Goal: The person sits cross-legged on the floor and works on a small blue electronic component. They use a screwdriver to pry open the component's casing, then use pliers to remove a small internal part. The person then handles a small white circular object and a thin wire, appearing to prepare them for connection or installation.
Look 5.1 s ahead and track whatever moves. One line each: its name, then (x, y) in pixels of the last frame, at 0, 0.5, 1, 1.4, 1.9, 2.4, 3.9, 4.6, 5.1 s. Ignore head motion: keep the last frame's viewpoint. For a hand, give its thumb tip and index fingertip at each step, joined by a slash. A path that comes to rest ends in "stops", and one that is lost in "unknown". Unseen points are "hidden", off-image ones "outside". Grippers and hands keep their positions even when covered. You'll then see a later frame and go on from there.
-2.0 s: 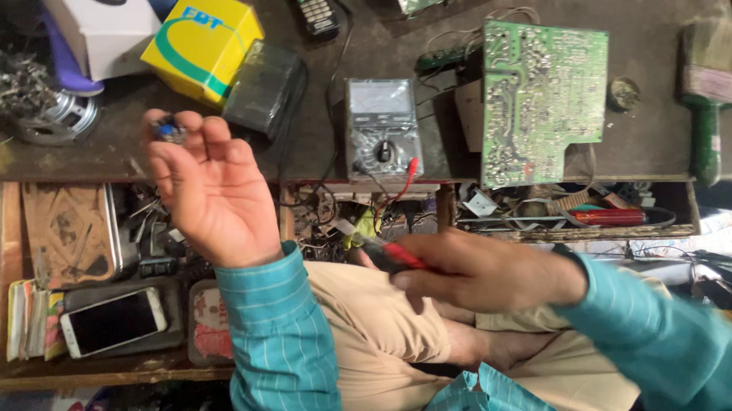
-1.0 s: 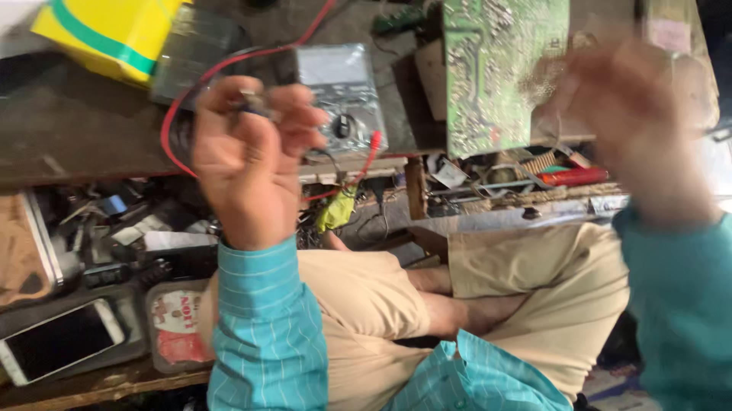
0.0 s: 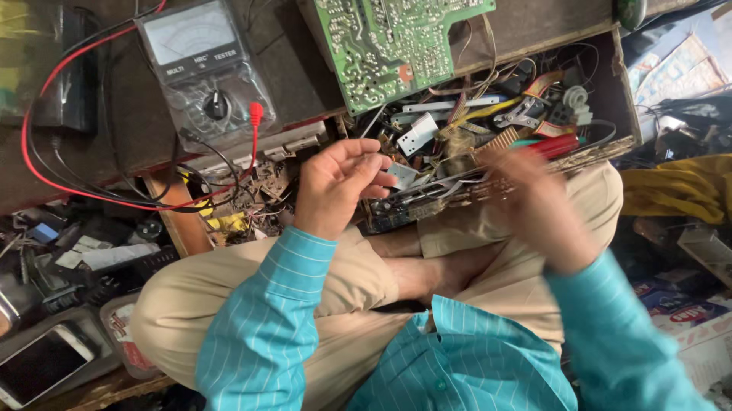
small blue electronic component: (394, 158) (399, 161) (405, 118) (386, 120) (389, 114) (395, 122) (398, 124) (402, 134) (417, 144)
red and yellow handled cutter pliers: (528, 103) (527, 90) (649, 116) (565, 124) (514, 142) (459, 171) (460, 137) (450, 147) (457, 153)
left hand: (375, 159)/(378, 147) (391, 165)/(396, 144) (406, 127)/(397, 93) (379, 128)/(385, 101) (381, 125)/(385, 91) (392, 126)/(397, 100) (396, 137)/(395, 109) (401, 144)/(404, 121) (419, 155)/(424, 133)
right hand: (493, 192)/(483, 155) (525, 127)/(517, 100) (678, 98)/(666, 90) (613, 103)/(570, 94) (552, 140)/(488, 119) (453, 216)/(462, 132) (469, 187)/(475, 103) (460, 186)/(465, 112) (472, 179)/(468, 112)

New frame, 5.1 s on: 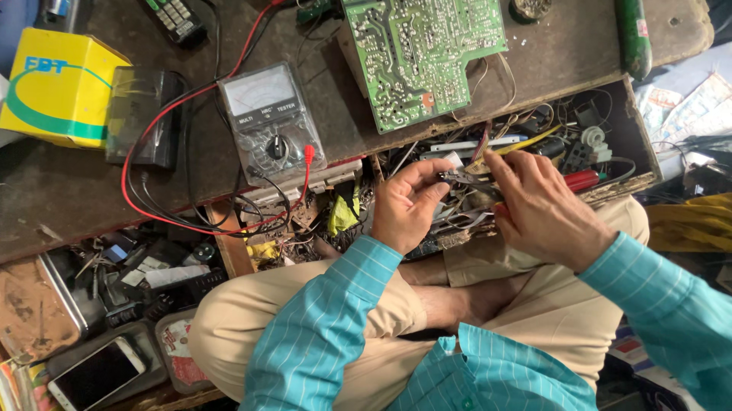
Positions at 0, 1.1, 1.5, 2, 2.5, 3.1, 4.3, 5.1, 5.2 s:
small blue electronic component: (445, 176) (453, 167) (455, 171) (456, 172) (462, 168) stops
red and yellow handled cutter pliers: (483, 185) (506, 176) (499, 172) stops
left hand: (447, 186)/(452, 167) (453, 178)/(450, 159) (454, 183)/(452, 163) (456, 182)/(457, 160) (463, 176)/(464, 158) (463, 178)/(467, 159) (470, 181)/(471, 155) (468, 173)/(466, 153) (468, 173)/(466, 152)
right hand: (499, 209)/(493, 148) (536, 197)/(519, 149) (525, 191)/(517, 142) (524, 194)/(515, 147) (519, 189)/(525, 136) (517, 195)/(518, 141) (525, 191)/(516, 149) (518, 190)/(516, 153) (517, 189)/(517, 153)

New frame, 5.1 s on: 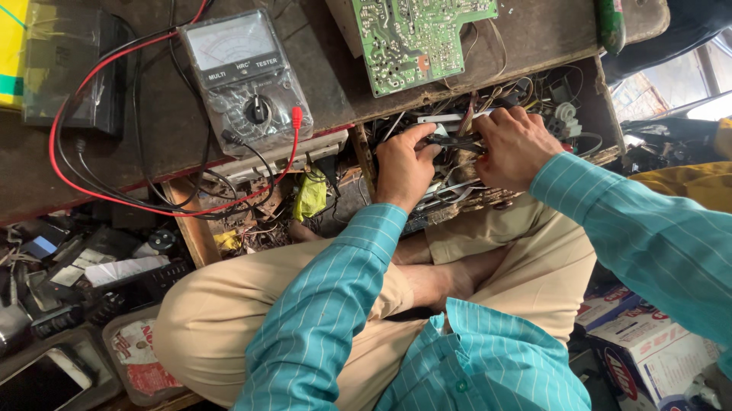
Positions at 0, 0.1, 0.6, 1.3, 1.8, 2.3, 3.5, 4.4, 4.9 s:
red and yellow handled cutter pliers: (469, 144) (469, 144) (473, 145) hidden hidden hidden (475, 144) (538, 120) (559, 127)
left hand: (437, 147)/(434, 125) (437, 146)/(434, 125) (435, 153)/(438, 126) (465, 145)/(465, 130) (463, 142)/(462, 125) (463, 143)/(465, 123) (447, 148)/(441, 124) (442, 146)/(439, 118) (439, 139)/(442, 127)
right hand: (485, 162)/(481, 125) (484, 161)/(482, 126) (488, 164)/(485, 128) (472, 166)/(480, 127) (468, 172)/(484, 127) (469, 169)/(484, 124) (494, 155)/(478, 116) (543, 155)/(523, 113) (551, 140)/(543, 105)

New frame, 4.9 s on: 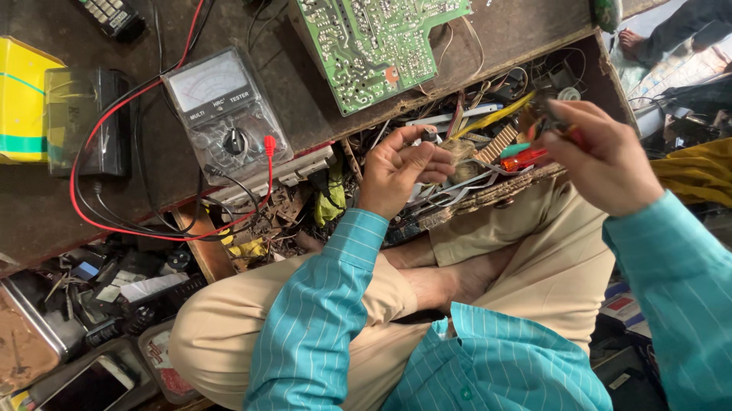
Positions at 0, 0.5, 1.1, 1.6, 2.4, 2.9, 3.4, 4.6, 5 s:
small blue electronic component: (429, 137) (419, 136) (412, 146) (391, 141) hidden hidden hidden hidden hidden
red and yellow handled cutter pliers: (557, 123) (571, 129) (496, 113) stops
long screwdriver with red-orange handle: (504, 164) (504, 164) (504, 164) (512, 163) (640, 128) (557, 271) hidden (473, 229) (564, 177)
left hand: (428, 146)/(435, 132) (416, 142)/(424, 139) (410, 151)/(418, 139) (389, 145)/(391, 133) (432, 169)/(426, 137) (489, 279)/(461, 268) (236, 246)/(226, 255) (437, 214)/(423, 210) (424, 168)/(420, 167)
right hand: (547, 139)/(536, 102) (584, 133)/(575, 83) (544, 138)/(534, 123) (526, 174)/(536, 142) (601, 199)/(618, 178) (589, 311)/(590, 277) (602, 291)/(599, 259) (473, 262)/(462, 257) (551, 219)/(544, 205)

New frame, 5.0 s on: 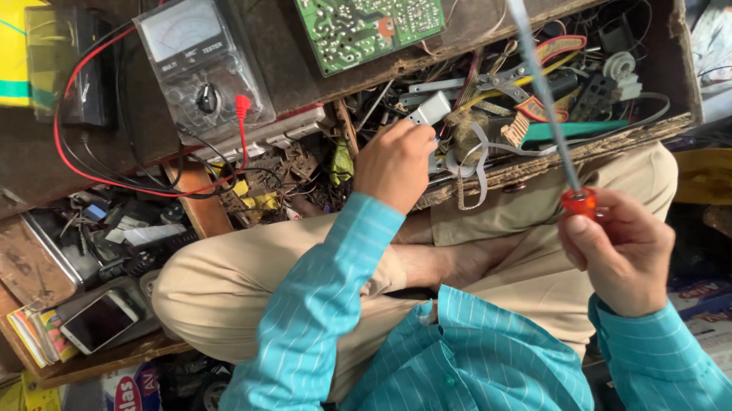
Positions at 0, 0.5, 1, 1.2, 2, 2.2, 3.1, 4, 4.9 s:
small blue electronic component: hidden hidden (404, 112) (403, 115) (409, 118) (414, 118) (426, 76) stops
long screwdriver with red-orange handle: (575, 192) (605, 196) (561, 240) (555, 250) (537, 257) (538, 258) (542, 235) stops
left hand: (432, 139)/(428, 136) (431, 153)/(429, 152) (396, 117)/(406, 99) (392, 116)/(406, 102) (398, 118)/(411, 105) (403, 120)/(416, 105) (415, 84)/(429, 79) (405, 75)/(430, 81) (411, 76)/(438, 75)
right hand: (575, 217)/(571, 198) (599, 223)/(595, 209) (568, 275)/(575, 245) (565, 283)/(574, 256) (557, 287)/(546, 263) (560, 286)/(542, 266) (564, 260)/(546, 241) (558, 259)/(542, 243) (567, 257)/(542, 243)

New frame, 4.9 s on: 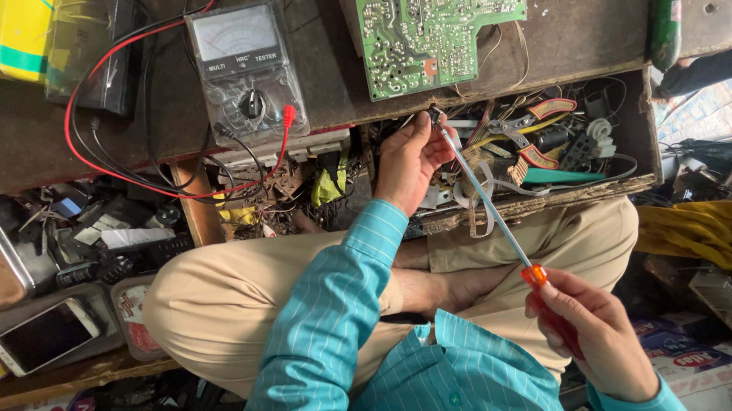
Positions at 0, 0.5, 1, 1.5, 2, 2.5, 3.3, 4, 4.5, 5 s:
long screwdriver with red-orange handle: (528, 266) (517, 272) (526, 271) (545, 270) (554, 268) (559, 269) (551, 270) (547, 275) (578, 265) (561, 255)
left hand: (423, 116)/(445, 119) (428, 116)/(446, 118) (431, 116)/(446, 120) (431, 115)/(446, 121) (433, 116)/(447, 120) (433, 116)/(449, 121) (435, 116)/(449, 121) (442, 124)/(447, 115) stops
right hand: (550, 287)/(526, 275) (540, 288)/(516, 261) (547, 290)/(524, 262) (572, 284)/(537, 262) (574, 284)/(554, 265) (585, 285)/(562, 266) (565, 290)/(550, 263) (544, 302)/(547, 266) (586, 303)/(599, 273) (565, 287)/(581, 266)

